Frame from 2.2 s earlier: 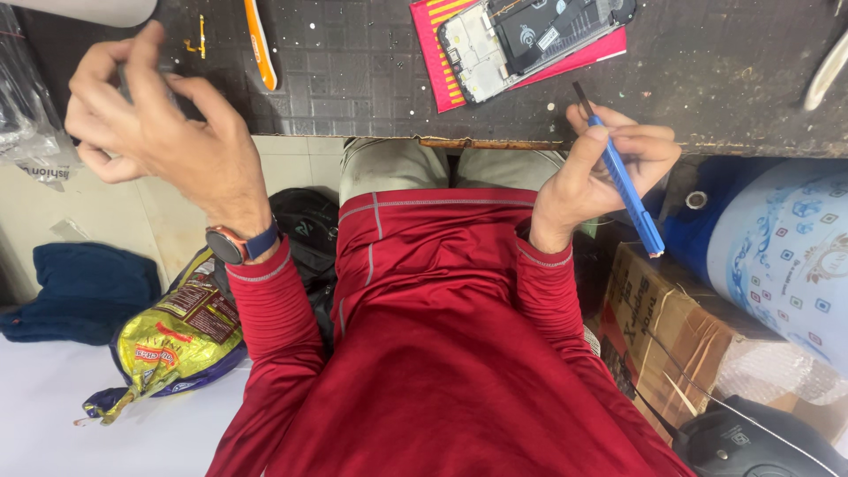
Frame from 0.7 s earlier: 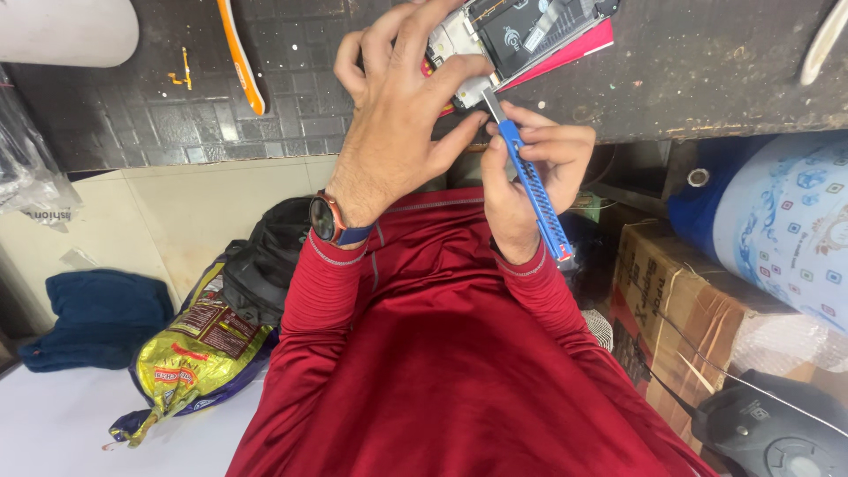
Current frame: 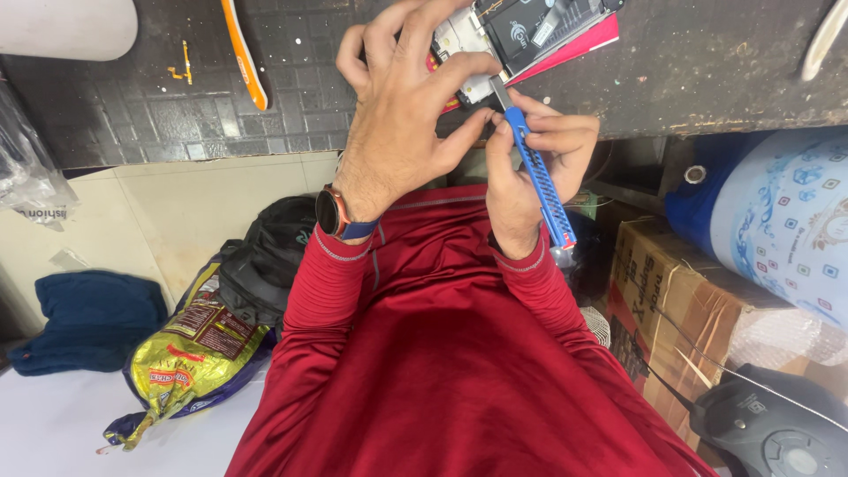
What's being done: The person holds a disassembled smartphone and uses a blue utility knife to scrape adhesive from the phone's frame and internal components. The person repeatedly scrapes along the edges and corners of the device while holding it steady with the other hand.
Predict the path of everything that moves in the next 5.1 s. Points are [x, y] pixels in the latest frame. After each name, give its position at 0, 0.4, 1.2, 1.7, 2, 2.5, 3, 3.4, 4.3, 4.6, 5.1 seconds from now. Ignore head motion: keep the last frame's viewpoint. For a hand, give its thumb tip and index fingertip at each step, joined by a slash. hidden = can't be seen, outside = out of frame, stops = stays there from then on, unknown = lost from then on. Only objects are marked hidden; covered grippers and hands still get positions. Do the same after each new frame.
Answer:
blue utility knife: [535, 170] [542, 166] [595, 153] [575, 164] [549, 172] [522, 174] [522, 168] [525, 169] [522, 170] [513, 172] [506, 167]
disassembled smartphone: [525, 36] [524, 34] [526, 32] [528, 36] [528, 33] [528, 35] [541, 35] [543, 34] [534, 35] [540, 15] [530, 13]
left hand: [480, 121]/[485, 75] [481, 118]/[481, 27] [487, 113]/[497, 77] [487, 113]/[502, 66] [487, 114]/[486, 78] [484, 117]/[504, 69] [463, 70]/[521, 20] [498, 50]/[549, 22] [529, 43]/[537, 31] [516, 53]/[528, 41] [513, 53]/[524, 46]
right hand: [499, 121]/[535, 134] [504, 116]/[541, 132] [538, 116]/[562, 107] [522, 120]/[549, 110] [513, 117]/[533, 117] [494, 119]/[513, 109] [498, 115]/[510, 101] [503, 114]/[517, 102] [501, 116]/[515, 110] [493, 116]/[508, 108] [488, 109]/[500, 104]

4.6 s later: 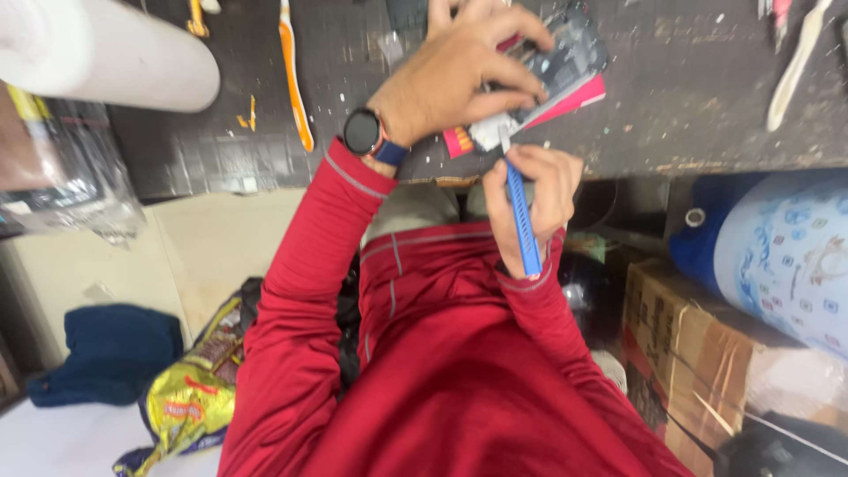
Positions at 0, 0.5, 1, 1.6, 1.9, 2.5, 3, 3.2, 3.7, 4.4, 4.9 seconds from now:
blue utility knife: [521, 212] [514, 208] [512, 205] [511, 206] [514, 212] [510, 205] [510, 204] [513, 206] [513, 205] [509, 205] [503, 202]

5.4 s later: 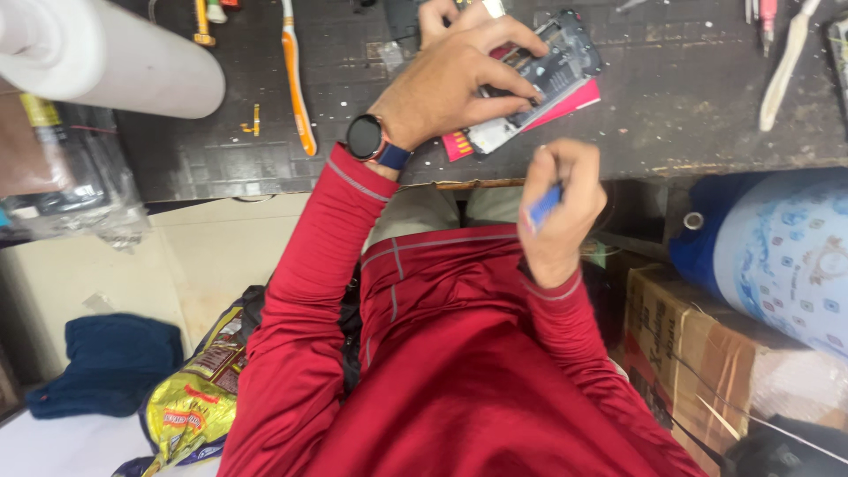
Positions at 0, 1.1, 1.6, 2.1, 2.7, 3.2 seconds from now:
blue utility knife: [545, 204] [510, 136] [621, 149] [498, 159] [568, 138] [646, 65]
left hand: [523, 112]/[526, 104] [519, 114]/[520, 100] [524, 113]/[526, 102] [518, 109]/[521, 98] [519, 111]/[522, 99] [507, 96]/[513, 83]
right hand: [542, 145]/[550, 151] [506, 131]/[529, 115] [585, 147]/[598, 124] [520, 141]/[502, 127] [574, 114]/[579, 106] [648, 83]/[656, 69]

